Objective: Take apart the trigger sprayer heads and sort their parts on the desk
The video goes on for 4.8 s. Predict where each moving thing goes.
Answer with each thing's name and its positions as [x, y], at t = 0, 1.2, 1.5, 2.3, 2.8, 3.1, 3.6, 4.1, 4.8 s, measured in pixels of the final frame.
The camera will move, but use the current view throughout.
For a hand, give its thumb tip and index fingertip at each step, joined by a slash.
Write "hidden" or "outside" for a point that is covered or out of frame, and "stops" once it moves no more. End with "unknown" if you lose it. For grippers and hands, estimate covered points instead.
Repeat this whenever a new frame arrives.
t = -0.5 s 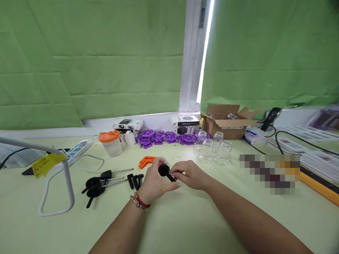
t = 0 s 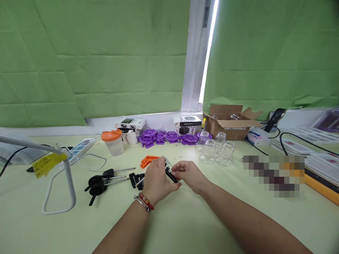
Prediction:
black sprayer head with tube: [169, 174] [173, 177] [173, 177] [170, 172] [167, 169] [165, 168] stops
right hand: [172, 174]/[173, 172] [173, 174]/[177, 172] [172, 175]/[176, 172] [174, 171]/[176, 173] [174, 172]/[171, 168] [178, 173]/[168, 170] [181, 175]/[169, 170] stops

